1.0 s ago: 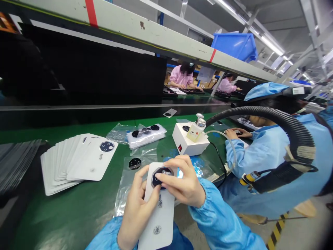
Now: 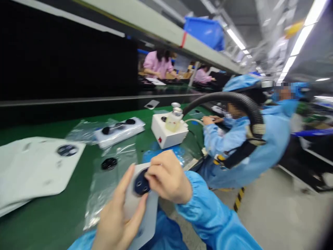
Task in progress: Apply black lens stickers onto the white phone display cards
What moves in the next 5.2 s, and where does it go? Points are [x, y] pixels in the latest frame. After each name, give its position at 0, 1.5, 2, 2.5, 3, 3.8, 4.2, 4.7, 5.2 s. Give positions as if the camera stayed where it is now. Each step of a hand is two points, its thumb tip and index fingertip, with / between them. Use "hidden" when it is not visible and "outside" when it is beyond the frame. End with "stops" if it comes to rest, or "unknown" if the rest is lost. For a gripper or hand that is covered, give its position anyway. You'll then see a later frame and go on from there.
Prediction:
white phone display card: [142, 205] [136, 196] [131, 202] [131, 202] [140, 202] [209, 218] [64, 235] [65, 229] [94, 235]
blue protective lens film: [143, 183] [140, 184] [137, 185] [131, 190] [161, 157] hidden hidden hidden hidden
small white cleaning wipe: [133, 194] [133, 194] [133, 194] [133, 194] [133, 194] [133, 194] [125, 196] [118, 202] [136, 198]
left hand: [140, 194]/[131, 169] [138, 196]/[131, 172] [135, 197]/[125, 172] [131, 187]/[114, 160] [143, 179]/[126, 160] [212, 183]/[212, 179] [67, 206]/[28, 190] [68, 204]/[32, 188] [100, 208]/[74, 183]
right hand: [146, 176]/[145, 177] [148, 174]/[147, 177] [144, 178]/[144, 183] [138, 199]/[138, 202] [158, 156]/[159, 157] [157, 160]/[159, 156] [125, 190]/[126, 188] [119, 201]/[118, 201] [130, 201]/[120, 204]

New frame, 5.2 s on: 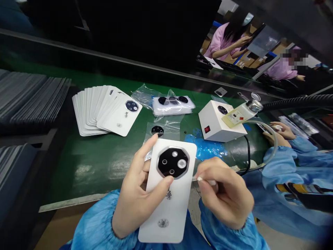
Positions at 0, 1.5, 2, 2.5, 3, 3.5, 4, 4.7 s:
white phone display card: [168, 191] [173, 179] [174, 180] [179, 199] [177, 188] [174, 181] [179, 203] [175, 186]
small white cleaning wipe: [208, 183] [196, 182] [199, 184] [201, 191] [203, 199] [197, 189] [198, 191] [200, 193]
left hand: [172, 171]/[152, 136] [174, 176]/[163, 141] [174, 178]/[163, 140] [174, 181]/[159, 136] [171, 182]/[158, 139] [172, 182]/[163, 146] [173, 182]/[161, 137] [174, 184]/[162, 144]
right hand: [199, 181]/[200, 182] [184, 169]/[181, 172] [189, 172]/[186, 177] unknown

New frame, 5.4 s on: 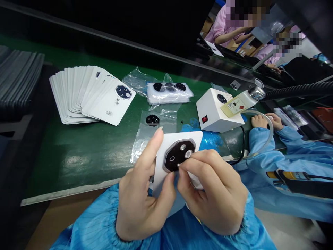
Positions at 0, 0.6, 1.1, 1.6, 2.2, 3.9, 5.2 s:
white phone display card: [172, 177] [175, 190] [175, 196] [174, 189] [170, 175] [189, 190] [187, 175]
small white cleaning wipe: [195, 180] [212, 195] [216, 206] [212, 199] [197, 178] [220, 192] [206, 175]
left hand: [169, 174]/[157, 128] [170, 174]/[153, 125] [170, 172]/[154, 123] [168, 177]/[157, 127] [173, 176]/[163, 133] [185, 180]/[178, 134] [184, 175]/[191, 141]
right hand: [184, 167]/[180, 171] [193, 181]/[194, 189] [201, 186]/[201, 199] [195, 183]/[197, 192] [185, 164]/[179, 171] [202, 177]/[200, 181] [194, 167]/[190, 171]

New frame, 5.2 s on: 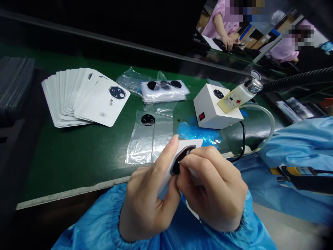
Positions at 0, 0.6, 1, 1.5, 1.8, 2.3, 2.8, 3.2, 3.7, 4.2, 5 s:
white phone display card: [174, 175] [187, 204] [188, 201] [154, 179] [155, 188] [185, 197] [195, 202] [197, 203] [199, 203] [199, 202] [134, 167]
small white cleaning wipe: [195, 174] [219, 200] [229, 199] [198, 148] hidden hidden hidden hidden hidden hidden hidden
left hand: [175, 175]/[176, 139] [180, 184]/[166, 136] [183, 182]/[165, 136] [158, 158]/[138, 131] [157, 167]/[142, 140] [179, 176]/[163, 139] [184, 185]/[172, 141] [188, 183]/[162, 137] [189, 184]/[175, 140] [191, 182]/[174, 140] [134, 147]/[110, 123]
right hand: [183, 166]/[179, 171] [215, 191]/[216, 213] [212, 183]/[216, 193] [190, 144]/[189, 145] [170, 131]/[169, 134] [148, 124]/[152, 115] [148, 124]/[151, 115] [147, 124]/[150, 116] [148, 124]/[151, 115] [148, 124]/[150, 116] [171, 135]/[169, 134]

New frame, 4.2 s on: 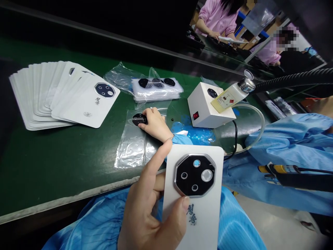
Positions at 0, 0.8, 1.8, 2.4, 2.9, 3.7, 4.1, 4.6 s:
white phone display card: [191, 214] [122, 174] [148, 176] [156, 179] [155, 177] [156, 170] [158, 165] [158, 171]
small white cleaning wipe: hidden hidden [178, 143] [174, 165] [173, 168] hidden hidden [175, 170]
left hand: [183, 189]/[165, 144] [122, 152]/[95, 125] [149, 157]/[136, 130] [156, 169]/[147, 133] [155, 168]/[150, 135] [155, 167]/[160, 140] [155, 167]/[161, 141] [159, 169]/[163, 139]
right hand: [139, 124]/[142, 116] [164, 135]/[162, 135] [178, 140]/[179, 143] [163, 162]/[161, 162] [162, 161]/[161, 164] [163, 159]/[160, 166] [164, 159]/[161, 167] [165, 165]/[163, 172]

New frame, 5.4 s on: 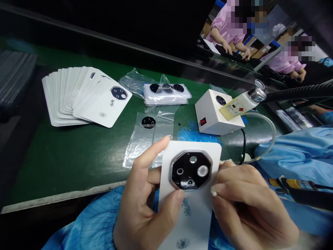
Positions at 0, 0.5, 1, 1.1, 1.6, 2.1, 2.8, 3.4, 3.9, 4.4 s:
white phone display card: [186, 203] [177, 183] [175, 171] [175, 171] [181, 186] [185, 201] [178, 183] [185, 167] [179, 174] [177, 184]
small white cleaning wipe: [217, 194] [201, 182] [197, 180] [197, 180] [214, 187] [217, 187] [206, 186] [201, 185] stops
left hand: [171, 182]/[163, 137] [173, 178]/[170, 138] [173, 174]/[176, 146] [172, 173]/[176, 146] [171, 181]/[168, 139] [178, 184]/[166, 139] [172, 180]/[172, 138] [177, 177]/[186, 151] [175, 176]/[181, 145] [173, 181]/[174, 140]
right hand: [215, 185]/[217, 195] [186, 169]/[182, 175] [183, 167]/[181, 173] [182, 168]/[180, 174] [194, 172]/[196, 177] [212, 186]/[219, 191] [192, 171]/[189, 175] [190, 170]/[183, 174] [188, 172]/[182, 174] [189, 172]/[186, 177]

